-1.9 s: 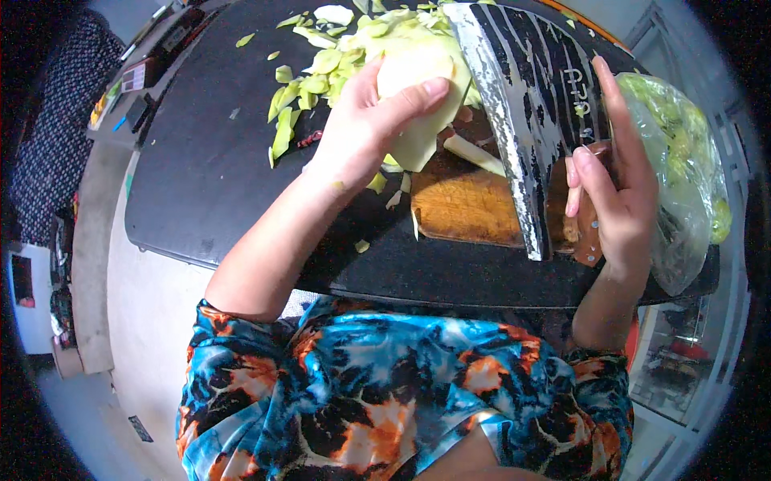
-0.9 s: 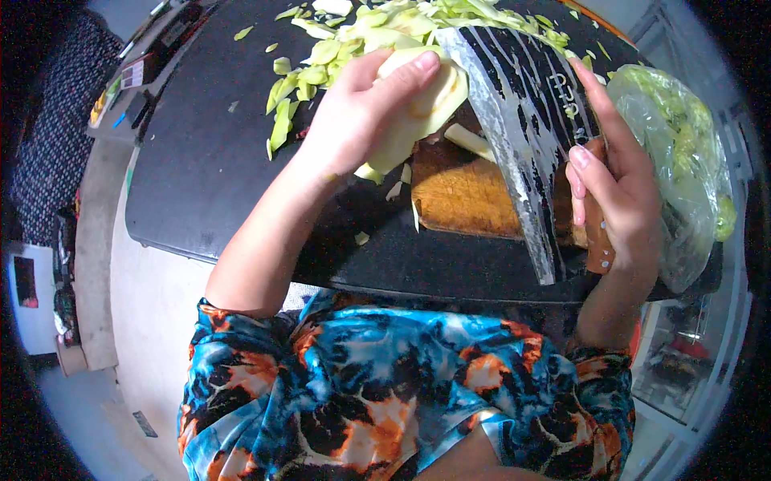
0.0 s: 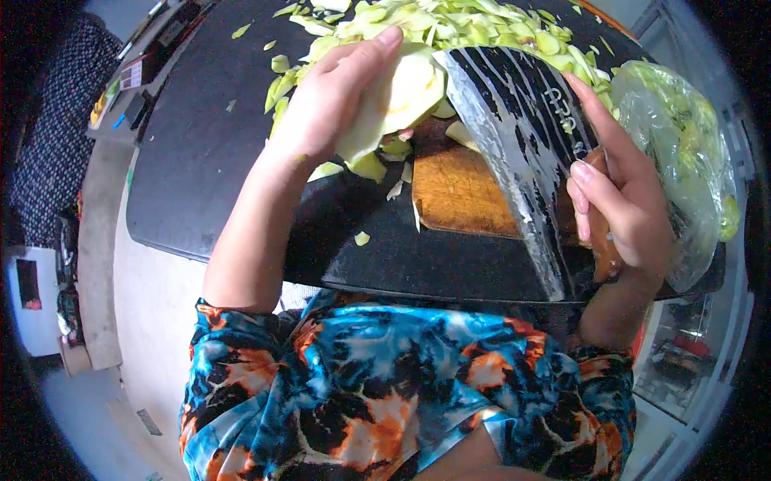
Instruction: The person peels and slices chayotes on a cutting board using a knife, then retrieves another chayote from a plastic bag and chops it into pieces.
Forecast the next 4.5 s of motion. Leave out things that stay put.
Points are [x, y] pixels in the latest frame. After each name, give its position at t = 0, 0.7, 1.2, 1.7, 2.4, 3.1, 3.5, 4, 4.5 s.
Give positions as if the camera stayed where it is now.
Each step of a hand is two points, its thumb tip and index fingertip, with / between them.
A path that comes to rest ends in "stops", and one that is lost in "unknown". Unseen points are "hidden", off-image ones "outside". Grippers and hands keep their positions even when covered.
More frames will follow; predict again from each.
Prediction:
peeled pale green chayote: [398, 99] [419, 89] [432, 88] [439, 118] [434, 96] [423, 80] [398, 40] [497, 160] [479, 163]
cleaver with wooden handle: [530, 150] [498, 146] [490, 144] [532, 157] [496, 150] [480, 145] [664, 126] [542, 55] [539, 61]
left hand: [389, 31]/[404, 64] [398, 31]/[430, 67] [411, 36]/[437, 55] [431, 46]/[454, 79] [397, 44]/[426, 79] [370, 35]/[413, 67] [340, 18]/[370, 4] [466, 54]/[471, 28] [444, 80]/[427, 57]
right hand: [582, 173]/[566, 87] [543, 154]/[546, 84] [533, 152]/[538, 83] [578, 182]/[576, 99] [535, 172]/[542, 90] [506, 159]/[517, 76] [682, 141]/[678, 69] [491, 147]/[513, 111] [486, 150]/[505, 114]

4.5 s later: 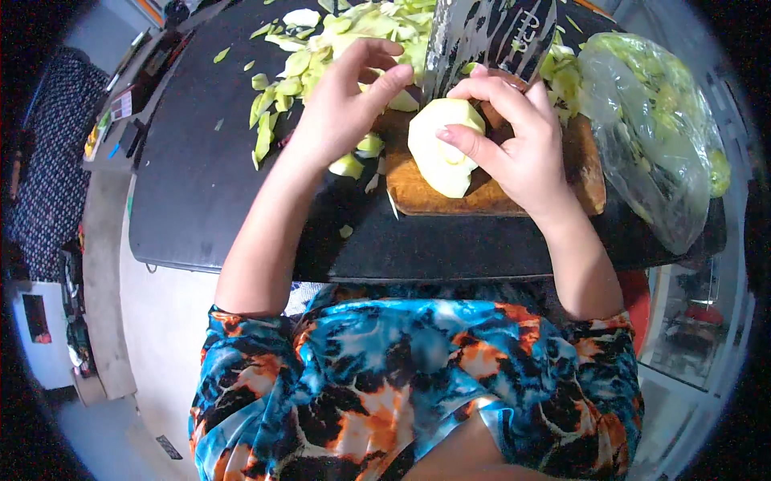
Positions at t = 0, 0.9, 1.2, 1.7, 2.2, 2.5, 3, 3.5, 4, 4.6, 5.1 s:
peeled pale green chayote: [445, 146] [418, 177] [542, 90] [575, 91] [590, 101] [586, 105] [572, 106] [578, 109] [585, 101] [570, 110] [596, 111]
cleaver with wooden handle: [488, 42] [327, 65] [328, 36] [452, 64] [465, 103] [460, 115] [472, 117] [495, 123] [513, 124] [453, 142] [492, 133]
left hand: [407, 75]/[390, 57] [273, 19]/[326, 31] [245, 33]/[309, 46] [387, 83]/[398, 67] [406, 114]/[398, 121] [406, 123]/[393, 108] [436, 129]/[427, 112] [461, 132]/[459, 122] [484, 140]/[491, 136] [422, 104]/[417, 140] [449, 134]/[455, 118]
right hand: [450, 133]/[463, 96] [413, 190]/[424, 151] [553, 61]/[537, 51] [646, 85]/[570, 32] [655, 92]/[588, 37] [627, 83]/[569, 51] [627, 80]/[575, 45] [634, 90]/[582, 45] [646, 92]/[594, 41] [595, 63]/[538, 61] [634, 104]/[571, 48]

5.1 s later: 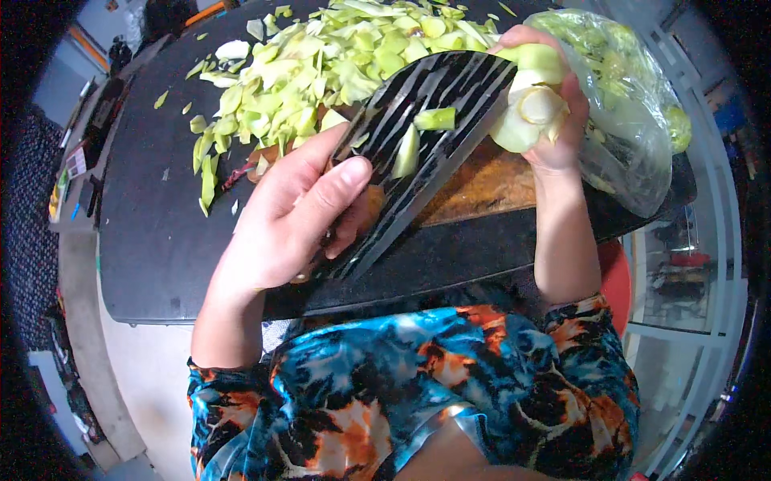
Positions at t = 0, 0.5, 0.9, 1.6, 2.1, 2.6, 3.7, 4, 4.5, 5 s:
peeled pale green chayote: [528, 97] [477, 83] [455, 98] [442, 128] [326, 76] [200, 63] [275, 86] [278, 101] [276, 103] [293, 117]
cleaver with wooden handle: [413, 147] [276, 93] [263, 125] [251, 132] [251, 132] hidden [418, 52] [388, 95] [392, 102] [402, 116]
left hand: [364, 160]/[377, 137] [245, 80]/[248, 103] [242, 95]/[241, 107] [424, 145]/[423, 107] [348, 93]/[336, 66] [237, 69]/[199, 40] [316, 106]/[278, 57] [316, 105]/[295, 61] [303, 106]/[286, 68] [318, 118]/[305, 87]
right hand: [569, 82]/[494, 35] [486, 47]/[460, 44] [448, 93]/[437, 52] [421, 79]/[409, 74] outside/[320, 1] [239, 188]/[238, 169] [455, 23]/[431, 22] [435, 50]/[421, 21] [453, 57]/outside [445, 58]/[426, 24]

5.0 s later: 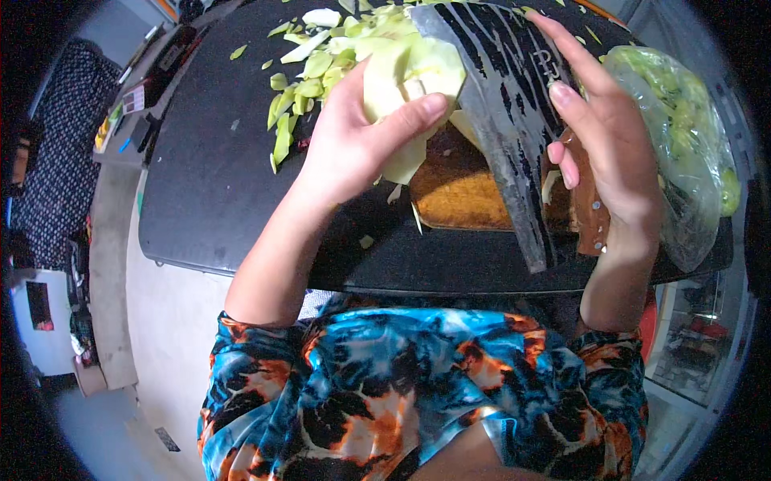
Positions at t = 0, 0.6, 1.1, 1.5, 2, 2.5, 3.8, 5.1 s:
peeled pale green chayote: [410, 94] [404, 100] [393, 109] [399, 98] [406, 97] [400, 94] [383, 102] [380, 100]
cleaver with wooden handle: [516, 120] [493, 128] [498, 148] [481, 148] [465, 154] [462, 147] [482, 166] [488, 143]
left hand: [441, 101]/[422, 68] [373, 58]/[409, 87] [375, 56]/[403, 81] [374, 56]/[411, 76] [359, 55]/[400, 69] [331, 57]/[396, 49] [318, 42]/[401, 40] [314, 28]/[396, 29]
right hand: [566, 79]/[542, 40] [538, 91]/[525, 41] [525, 110]/[500, 57] [508, 109]/[494, 55] [488, 114]/[482, 58] [485, 113]/[476, 56] [485, 107]/[460, 74] [535, 135]/[513, 51]

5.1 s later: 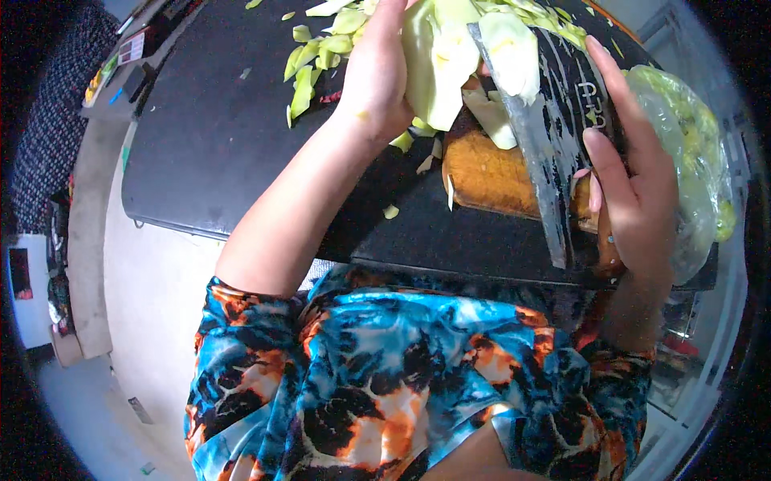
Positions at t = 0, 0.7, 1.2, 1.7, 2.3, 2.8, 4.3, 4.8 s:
peeled pale green chayote: [438, 60] [457, 80] [468, 93] [469, 88] [465, 85] [462, 80] [445, 73] [443, 64]
cleaver with wooden handle: [557, 130] [560, 143] [564, 159] [551, 161] [539, 159] [529, 160] [504, 150] [488, 134]
left hand: outside outside/[460, 21] [447, 17]/[485, 47] [427, 13]/[471, 43] [407, 5]/[476, 20] [392, 7]/[460, 13] [396, 11]/[452, 12] outside
right hand: [599, 134]/[596, 53] [603, 137]/[584, 62] [594, 149]/[576, 89] [583, 146]/[565, 85] [572, 145]/[553, 80] [561, 143]/[544, 78] [533, 126]/[528, 65] [521, 119]/[528, 48]

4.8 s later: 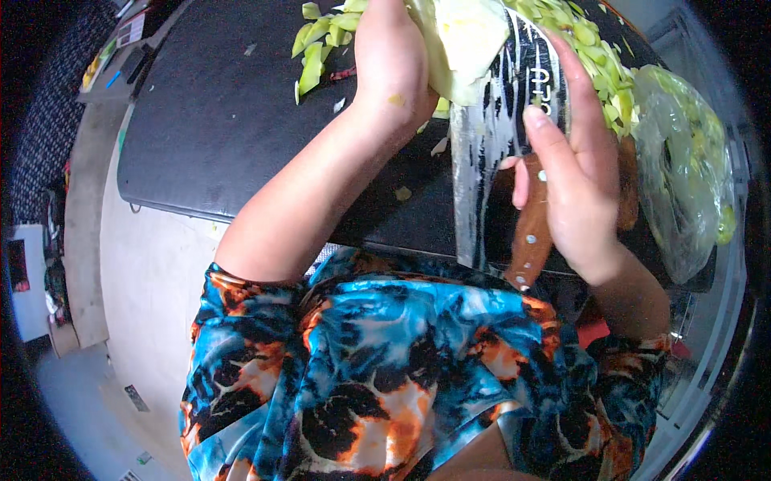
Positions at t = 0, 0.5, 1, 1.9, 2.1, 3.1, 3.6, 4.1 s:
peeled pale green chayote: [455, 46] [473, 57] [447, 31] [587, 66] [594, 72] [642, 89] [648, 112] [648, 113]
cleaver with wooden handle: [500, 120] [557, 141] [485, 127] [450, 63] [471, 63] [548, 69] [549, 77] [552, 78]
left hand: outside outside outside [590, 9]/[576, 23] [571, 105]/[574, 41] [552, 27]/[533, 38] [556, 46]/[519, 6] [558, 45]/[532, 31]
right hand: [539, 108]/[547, 37] [587, 119]/[564, 51] [524, 116]/[534, 41] [599, 58]/[555, 34] [606, 67]/[576, 44] [686, 99]/[655, 56] [694, 116]/[660, 68] [687, 100]/[642, 59]

